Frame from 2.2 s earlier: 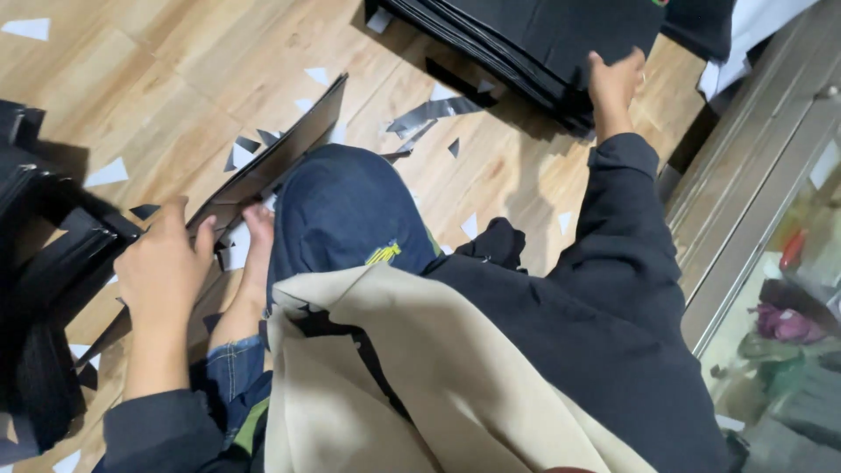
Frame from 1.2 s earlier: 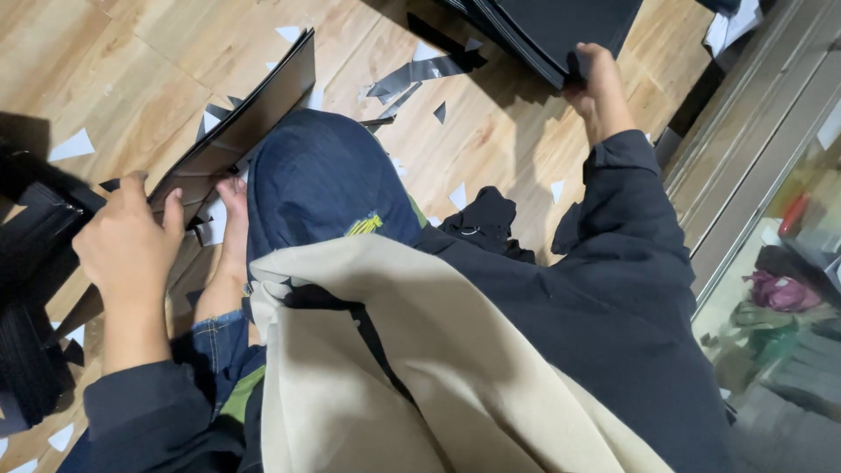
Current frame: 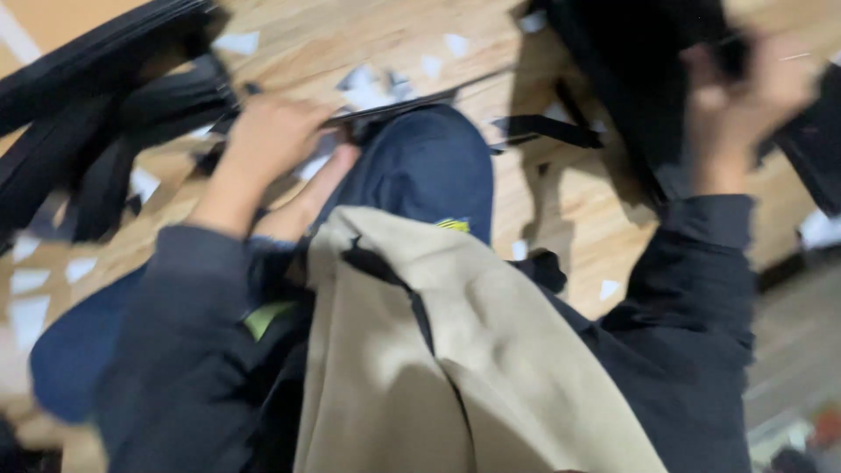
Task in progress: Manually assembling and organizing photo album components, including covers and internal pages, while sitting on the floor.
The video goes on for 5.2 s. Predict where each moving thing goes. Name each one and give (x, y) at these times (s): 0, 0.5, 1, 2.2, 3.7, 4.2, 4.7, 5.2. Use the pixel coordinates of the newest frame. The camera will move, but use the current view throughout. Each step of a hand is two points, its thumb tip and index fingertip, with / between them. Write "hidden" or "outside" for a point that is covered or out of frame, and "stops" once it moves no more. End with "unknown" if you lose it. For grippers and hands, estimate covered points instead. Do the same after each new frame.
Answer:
stack of black-edged cardboard album covers: (374, 113) (383, 123) (412, 103) (368, 59) (350, 91) (230, 140) (199, 150) (208, 142)
thick bundle of black album covers: (644, 66) (547, 0) (499, 56) hidden hidden hidden hidden hidden
thin bundle of black album covers: hidden hidden hidden (648, 66) (648, 66) (648, 66) (648, 66) (670, 82)
left hand: (322, 131)/(327, 121) (355, 136)/(359, 112) (335, 140)/(327, 129) (372, 66)/outside (277, 127)/(236, 85) (109, 256)/(89, 212) (282, 129)/(260, 75) (280, 133)/(255, 79)
right hand: (689, 38)/(738, 23) (656, 28)/(676, 11) (617, 72)/(657, 5) (485, 64)/(509, 28) (511, 73)/(544, 33) (357, 81)/(346, 41) (374, 59)/(391, 6) (600, 69)/(622, 36)

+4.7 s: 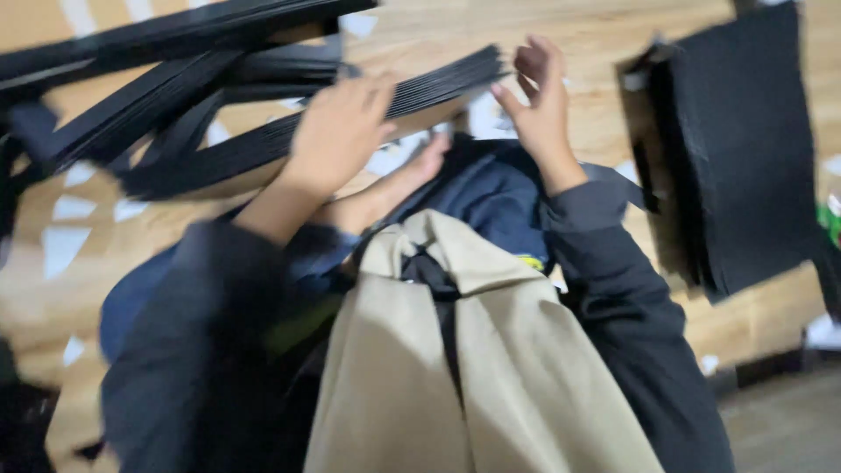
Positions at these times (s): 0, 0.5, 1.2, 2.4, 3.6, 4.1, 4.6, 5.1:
stack of black-edged cardboard album covers: (309, 134) (325, 131) (317, 183) (323, 153) (303, 143) stops
thin bundle of black album covers: (742, 151) (757, 181) (670, 102) (342, 125) hidden hidden hidden hidden
left hand: (391, 132)/(391, 79) (389, 137)/(386, 81) (427, 191)/(392, 170) (338, 182)/(308, 115) (359, 153)/(335, 83) stops
right hand: (493, 87)/(530, 44) (684, 146)/(721, 124) (673, 89)/(682, 60) (556, 28)/(499, 23) (522, 105)/(515, 94) (508, 119)/(488, 103) (504, 122)/(485, 102) (496, 130)/(477, 102)

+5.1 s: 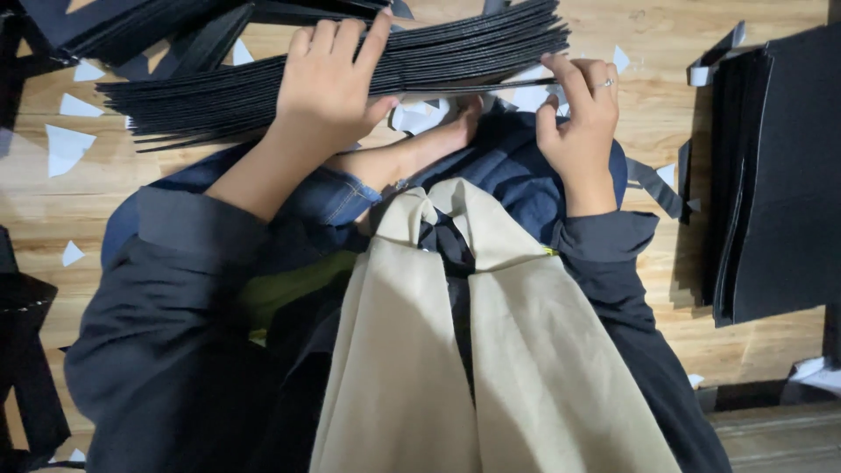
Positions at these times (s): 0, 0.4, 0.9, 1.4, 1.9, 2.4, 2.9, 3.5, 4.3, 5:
right hand: (557, 98)/(545, 60) (556, 101)/(546, 59) (560, 98)/(544, 64) (559, 98)/(539, 62) (566, 95)/(537, 68) (565, 96)/(540, 66) (555, 103)/(523, 66) (548, 102)/(525, 62) (545, 105)/(526, 68) (540, 108)/(520, 74)

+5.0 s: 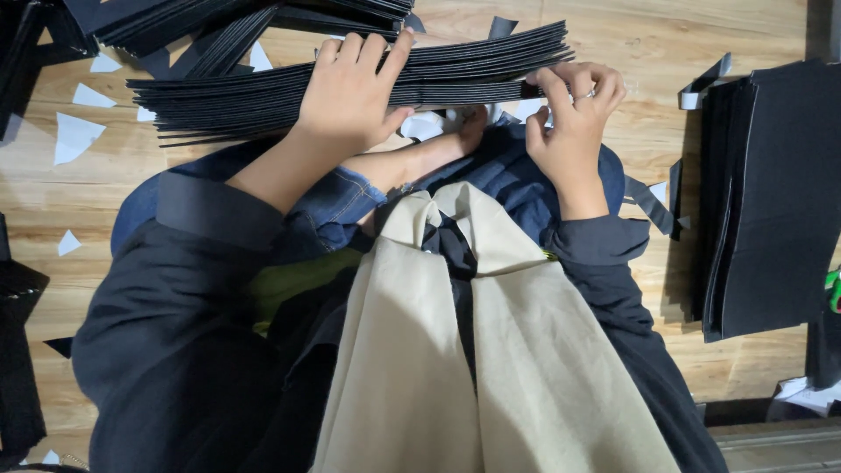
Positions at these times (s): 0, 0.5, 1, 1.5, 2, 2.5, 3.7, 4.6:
right hand: (548, 115)/(531, 82) (556, 117)/(530, 74) (548, 111)/(522, 62) (537, 114)/(523, 60) (539, 109)/(524, 66) (522, 110)/(517, 51) (526, 108)/(519, 49) (742, 163)/(815, 163)

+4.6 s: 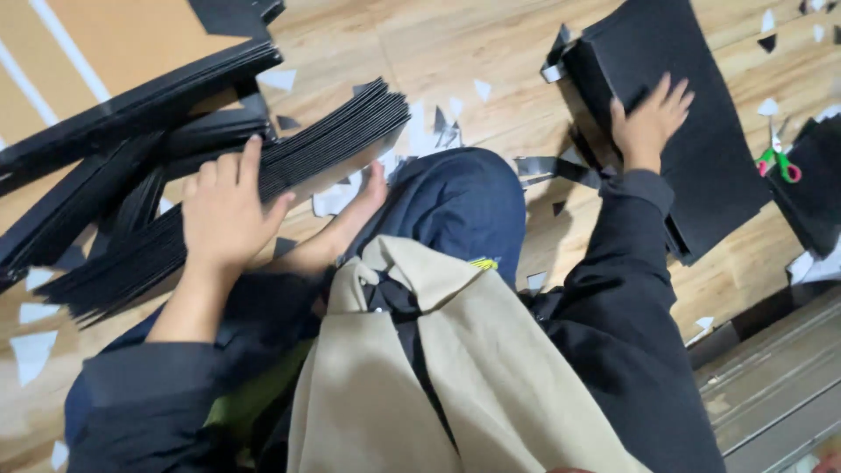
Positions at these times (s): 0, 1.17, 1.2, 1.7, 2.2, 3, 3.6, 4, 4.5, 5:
stack of black-edged cardboard album covers: (236, 197) (242, 199) (242, 199) (206, 200) (232, 195) (262, 190) (247, 213) (225, 214) (221, 217) (234, 206)
single black album cover: (677, 125) (688, 148) (688, 149) (628, 90) (459, 49) (400, 109) (271, 135) (264, 133) (243, 144) (266, 157)
left hand: (290, 197)/(254, 139) (283, 196)/(245, 138) (283, 197)/(246, 139) (268, 195)/(227, 136) (286, 203)/(250, 143) (307, 198)/(267, 174) (289, 203)/(275, 157) (294, 205)/(260, 150) (295, 200)/(242, 134) (293, 198)/(246, 144)
right hand: (615, 102)/(670, 75) (633, 126)/(645, 118) (633, 126)/(645, 117) (691, 114)/(695, 98) (466, 16)/outside (461, 35)/(432, 10) (321, 75)/(295, 79) (318, 86)/(287, 90) (286, 133)/(289, 109) (450, 9)/(433, 33)

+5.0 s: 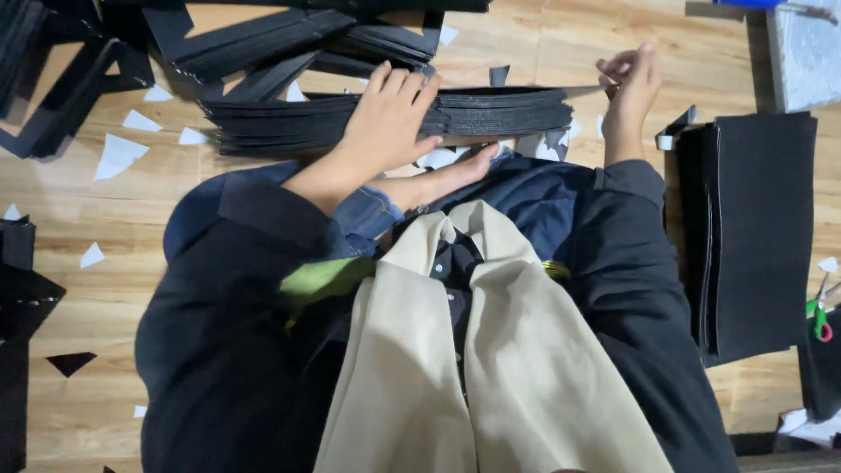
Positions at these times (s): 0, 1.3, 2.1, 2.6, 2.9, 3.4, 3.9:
left hand: (441, 140)/(436, 73) (434, 142)/(444, 63) (249, 162)/(229, 81) (256, 157)/(232, 82) (257, 158)/(235, 86) (258, 163)/(240, 90) (262, 162)/(241, 114)
right hand: (651, 47)/(620, 61) (525, 156)/(561, 65) (506, 132)/(522, 100) (500, 140)/(506, 125) (499, 146)/(506, 128) (500, 144)/(503, 133) (498, 142)/(509, 121)

